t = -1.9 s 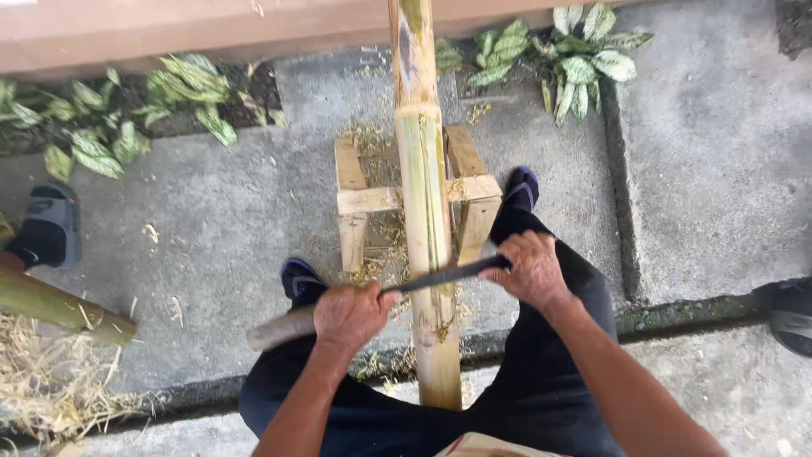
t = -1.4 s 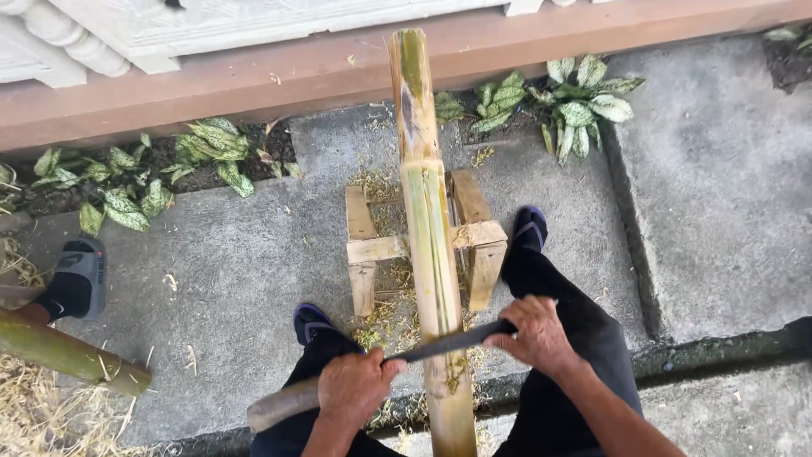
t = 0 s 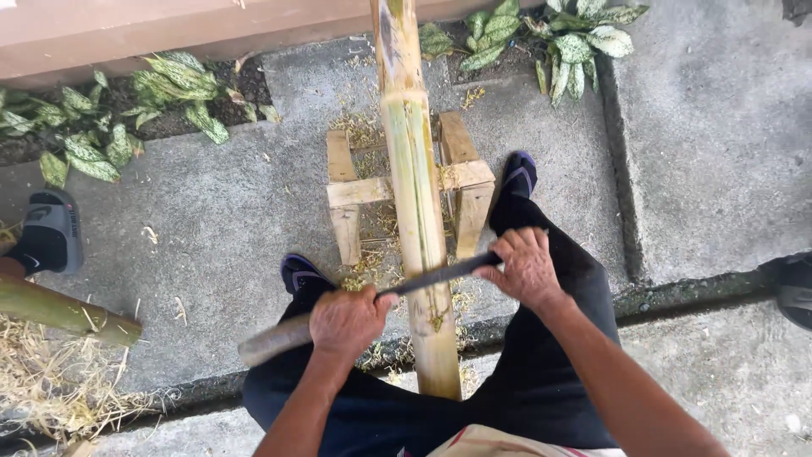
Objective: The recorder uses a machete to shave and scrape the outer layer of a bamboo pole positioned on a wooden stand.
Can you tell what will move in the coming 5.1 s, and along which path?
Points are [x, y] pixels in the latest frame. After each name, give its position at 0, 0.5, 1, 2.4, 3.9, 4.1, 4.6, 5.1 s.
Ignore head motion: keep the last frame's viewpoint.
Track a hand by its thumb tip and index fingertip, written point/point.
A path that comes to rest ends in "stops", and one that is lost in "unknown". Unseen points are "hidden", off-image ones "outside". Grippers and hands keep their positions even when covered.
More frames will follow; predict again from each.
machete with wooden handle: [393, 291] [368, 179] [379, 276] [368, 175] [373, 235] [385, 255] stops
left hand: [394, 297]/[369, 307] [370, 182]/[343, 204] [378, 278]/[347, 295] [367, 182]/[340, 196] [374, 241]/[343, 253] [376, 262]/[349, 273] stops
right hand: [474, 275]/[496, 249] [450, 167]/[471, 144] [464, 258]/[483, 227] [447, 161]/[477, 149] [456, 220]/[480, 198] [458, 239]/[481, 216] [456, 235]/[480, 214] [458, 233]/[481, 206]

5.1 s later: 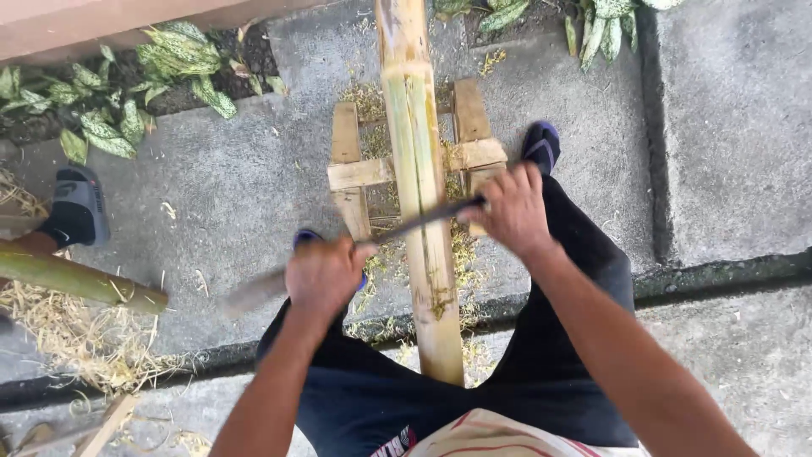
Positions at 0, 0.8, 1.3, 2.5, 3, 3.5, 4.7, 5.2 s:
machete with wooden handle: [382, 239] [383, 247] [380, 239] [380, 258] [385, 269] [386, 272] [396, 304] [399, 294]
left hand: [374, 246]/[345, 260] [379, 255]/[350, 265] [387, 246]/[358, 257] [377, 261]/[348, 270] [380, 276]/[354, 285] [390, 279]/[364, 286] [395, 304]/[374, 309] [393, 301]/[369, 301]
right hand: [458, 219]/[483, 189] [466, 228]/[491, 205] [468, 227]/[494, 202] [462, 245]/[488, 219] [469, 255]/[492, 229] [478, 258]/[501, 231] [486, 280]/[510, 252] [479, 296]/[506, 272]

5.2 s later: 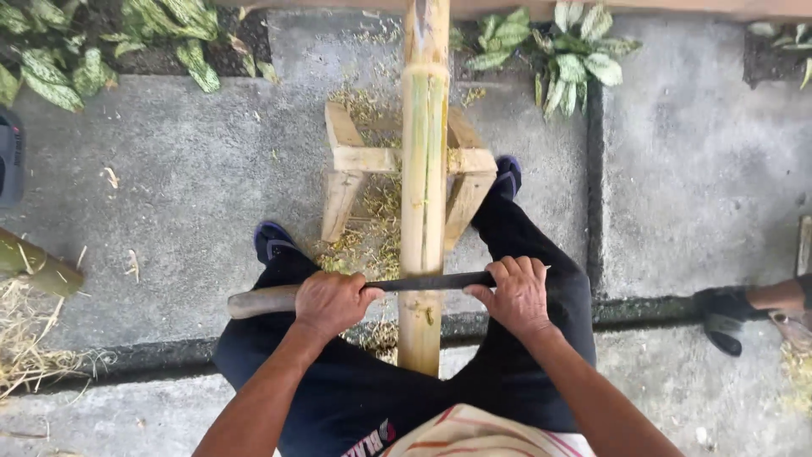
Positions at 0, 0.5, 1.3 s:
machete with wooden handle: [387, 286] [385, 271] [379, 269]
left hand: [382, 291]/[353, 292] [382, 272]/[358, 278] [377, 274]/[346, 280]
right hand: [466, 291]/[491, 271] [468, 272]/[490, 250] [460, 275]/[485, 255]

